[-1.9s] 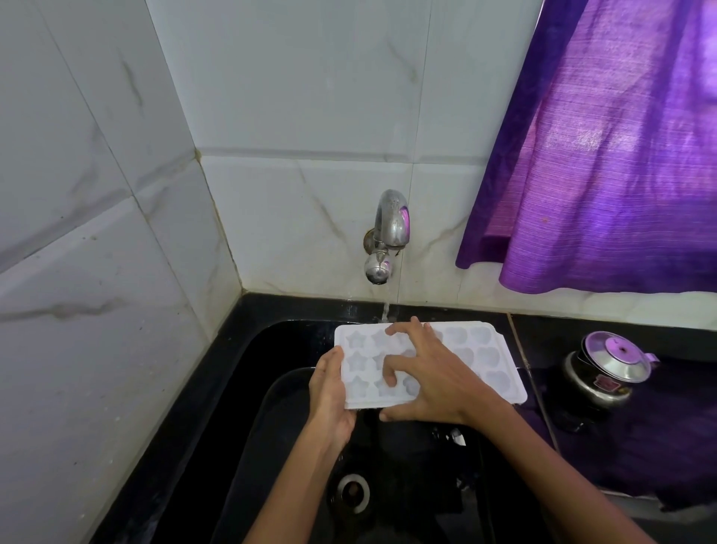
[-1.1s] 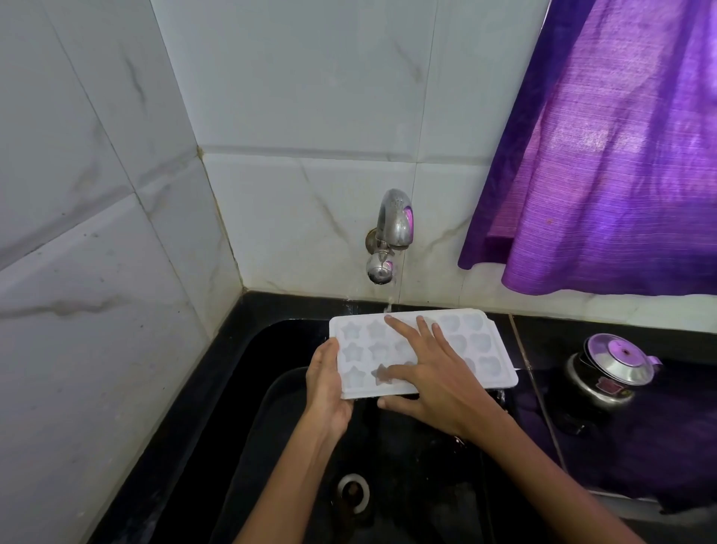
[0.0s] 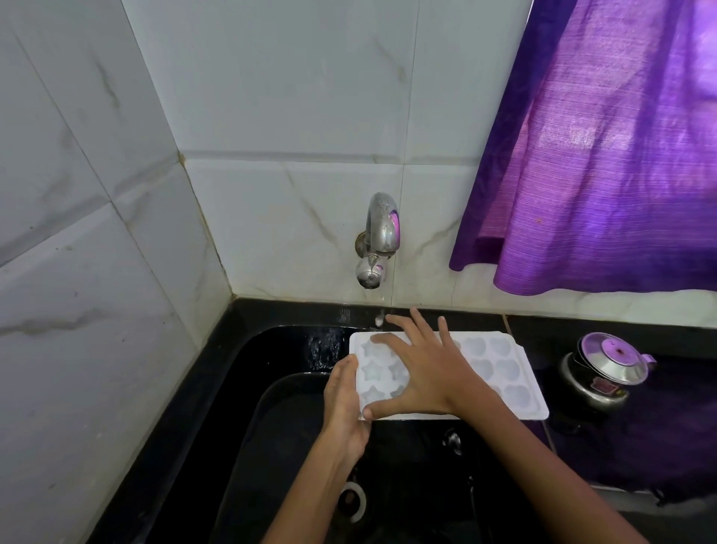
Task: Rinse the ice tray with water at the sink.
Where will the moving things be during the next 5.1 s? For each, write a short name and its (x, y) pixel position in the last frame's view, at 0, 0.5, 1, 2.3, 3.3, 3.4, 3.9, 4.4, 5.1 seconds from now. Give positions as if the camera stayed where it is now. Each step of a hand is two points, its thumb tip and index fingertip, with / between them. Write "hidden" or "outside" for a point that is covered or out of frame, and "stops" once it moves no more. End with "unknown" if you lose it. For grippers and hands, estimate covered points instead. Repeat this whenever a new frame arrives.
white ice tray: (445, 375) (447, 379) (441, 379) (433, 379) (416, 377) (414, 376) (392, 381) (377, 380) (371, 373)
left hand: (358, 355)/(369, 354) (361, 357)/(372, 355) (353, 357)/(364, 354) (350, 357)/(359, 356) (325, 362)/(336, 360) (322, 361)/(332, 360) (309, 365)/(320, 362) (295, 363)/(311, 361) (290, 357)/(305, 355)
right hand: (367, 411)/(366, 333) (365, 417)/(364, 348) (353, 417)/(359, 348) (366, 427)/(354, 367) (330, 440)/(332, 409) (333, 438)/(332, 403) (409, 285)/(408, 278) (366, 256)/(375, 274) (370, 262)/(359, 268)

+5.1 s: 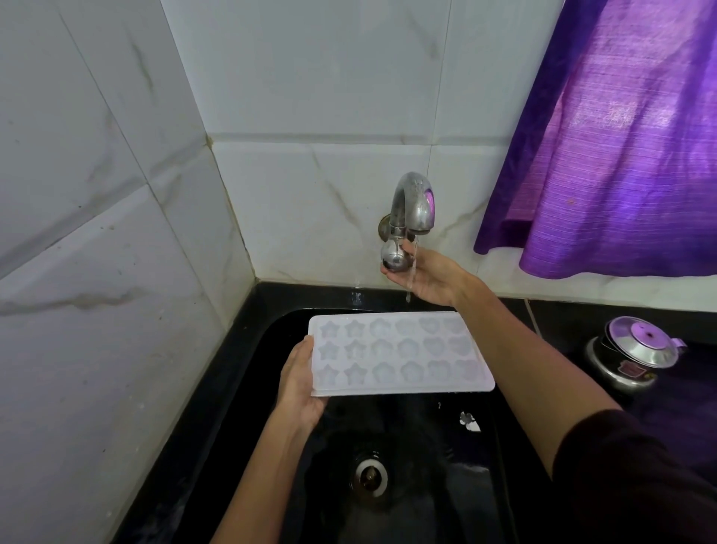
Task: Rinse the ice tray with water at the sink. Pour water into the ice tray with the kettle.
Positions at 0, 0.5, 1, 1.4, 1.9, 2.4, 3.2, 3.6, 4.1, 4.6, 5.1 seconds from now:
white ice tray: (398, 353) (405, 359) (411, 394) (412, 428) (402, 469) (409, 489) (438, 521) (428, 519) (410, 543) (477, 495) outside
left hand: (318, 336)/(332, 335) (322, 338)/(338, 338) (311, 368)/(330, 365) (324, 408)/(340, 403) (311, 451)/(328, 457) (305, 479)/(321, 483) outside/(337, 530) (303, 519)/(297, 521) (307, 525)/(309, 524) (343, 472)/(324, 445) (631, 526)/(626, 500)
right hand: (396, 245)/(384, 251) (530, 299)/(500, 309) (517, 388)/(489, 369) (507, 432)/(491, 405) (495, 480)/(482, 449) (515, 490)/(508, 479) (575, 511)/(582, 529) (562, 512)/(571, 520) (534, 541)/(537, 530) outside outside

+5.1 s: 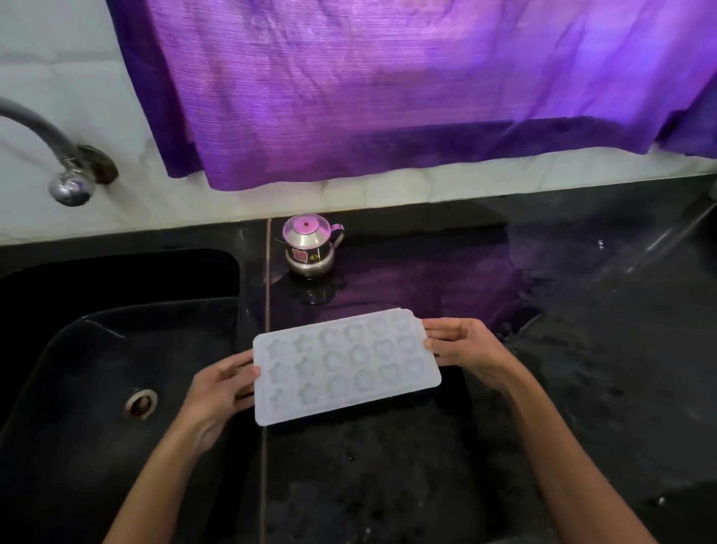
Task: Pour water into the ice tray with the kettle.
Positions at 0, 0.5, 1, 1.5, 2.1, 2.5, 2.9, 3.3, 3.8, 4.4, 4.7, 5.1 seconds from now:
small steel kettle with pink lid: (309, 246) (309, 246) (309, 246) (309, 242) (410, 243) (468, 307) (467, 312) (465, 312) (464, 307) (466, 318) (470, 333) (474, 338)
left hand: (259, 368)/(264, 352) (273, 356)/(276, 343) (299, 276)/(286, 270) (317, 248)/(305, 242) (412, 266)/(390, 245) (485, 343)/(454, 309) (477, 357)/(465, 322) (475, 356)/(450, 322) (474, 351)/(451, 319) (479, 365)/(457, 323) (480, 381)/(454, 343) (480, 384)/(466, 349)
right hand: (424, 345)/(416, 327) (427, 345)/(421, 332) (359, 233)/(357, 234) (321, 227)/(332, 237) (437, 225)/(439, 238) (489, 287)/(501, 297) (475, 286)/(496, 296) (465, 285)/(492, 295) (462, 281)/(491, 291) (478, 296)/(497, 306) (474, 309)/(497, 317) (473, 310)/(501, 321)

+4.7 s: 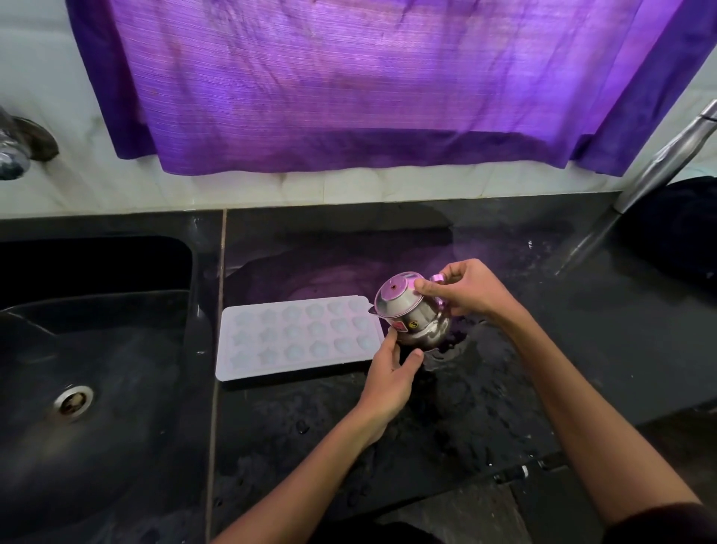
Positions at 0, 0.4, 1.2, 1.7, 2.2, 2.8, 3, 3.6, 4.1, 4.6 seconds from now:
small steel kettle with pink lid: (412, 310) (416, 315) (415, 310) (422, 330) (423, 336) (427, 331) (426, 325) (397, 294) stops
left hand: (420, 351)/(399, 321) (420, 354)/(410, 326) (418, 351)/(404, 316) (426, 371)/(408, 334) (425, 375)/(408, 341) (429, 372)/(409, 336) (431, 369)/(404, 329) (407, 331)/(386, 296) (396, 324)/(385, 297) (398, 321)/(388, 295)
right hand: (414, 283)/(436, 295) (413, 284)/(439, 298) (425, 285)/(442, 297) (427, 303)/(449, 316) (420, 306)/(448, 320) (426, 303)/(454, 318) (432, 302)/(458, 310) (395, 263)/(418, 275) (383, 259)/(406, 270) (382, 256)/(408, 268)

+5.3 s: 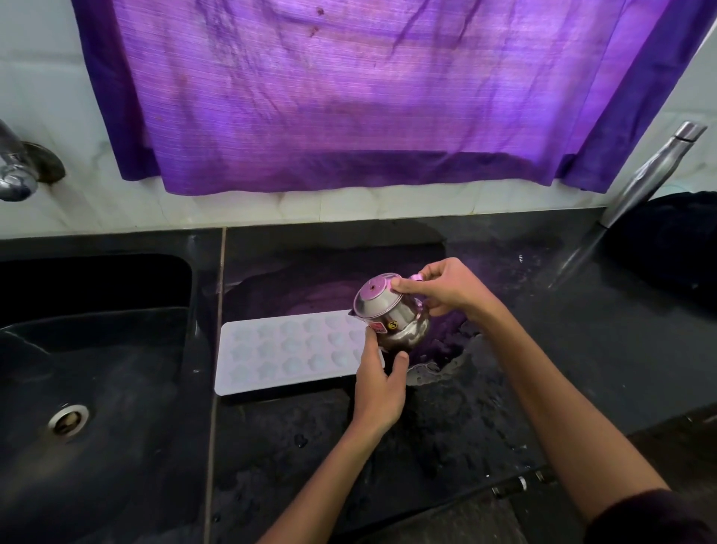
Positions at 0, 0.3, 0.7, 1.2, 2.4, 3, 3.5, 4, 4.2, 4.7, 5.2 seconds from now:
small steel kettle with pink lid: (392, 312) (391, 324) (390, 324) (388, 322) (398, 343) (382, 320) (363, 306) (364, 307) (364, 307) (364, 305) (364, 327)
left hand: (403, 352)/(382, 315) (401, 363)/(383, 329) (399, 364)/(382, 332) (401, 362)/(375, 321) (414, 390)/(386, 346) (392, 370)/(373, 321) (367, 348)/(361, 308) (371, 344)/(363, 308) (371, 346)/(362, 309) (370, 352)/(345, 308) (377, 376)/(353, 331)
right hand: (391, 283)/(413, 293) (381, 293)/(407, 303) (377, 293)/(406, 304) (387, 292)/(410, 302) (383, 310)/(416, 320) (387, 288)/(408, 299) (351, 271)/(379, 279) (349, 271)/(376, 278) (349, 270)/(376, 278) (370, 275)/(389, 287) (353, 292)/(377, 301)

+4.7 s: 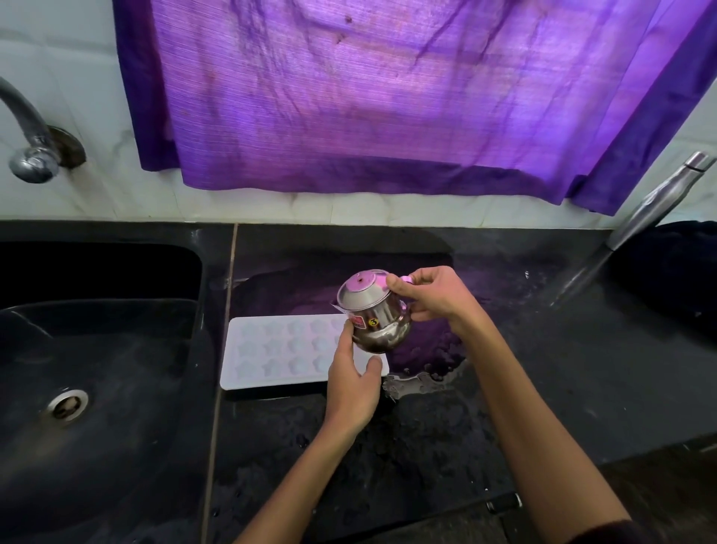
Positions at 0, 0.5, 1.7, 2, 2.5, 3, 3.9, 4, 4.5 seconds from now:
small steel kettle with pink lid: (374, 310) (373, 331) (377, 333) (380, 349) (379, 353) (383, 352) (350, 313) stops
left hand: (377, 356)/(355, 311) (383, 381)/(361, 334) (395, 386)/(362, 336) (399, 401)/(365, 351) (396, 404)/(363, 355) (397, 402)/(365, 354) (362, 359)/(336, 315) (359, 357)/(335, 314) (359, 352)/(336, 312)
right hand: (383, 280)/(401, 293) (365, 296)/(387, 306) (387, 303)/(403, 315) (377, 316)/(401, 328) (371, 316)/(398, 329) (374, 315)/(402, 328) (341, 273)/(363, 287) (339, 274)/(358, 286) (339, 271)/(359, 281)

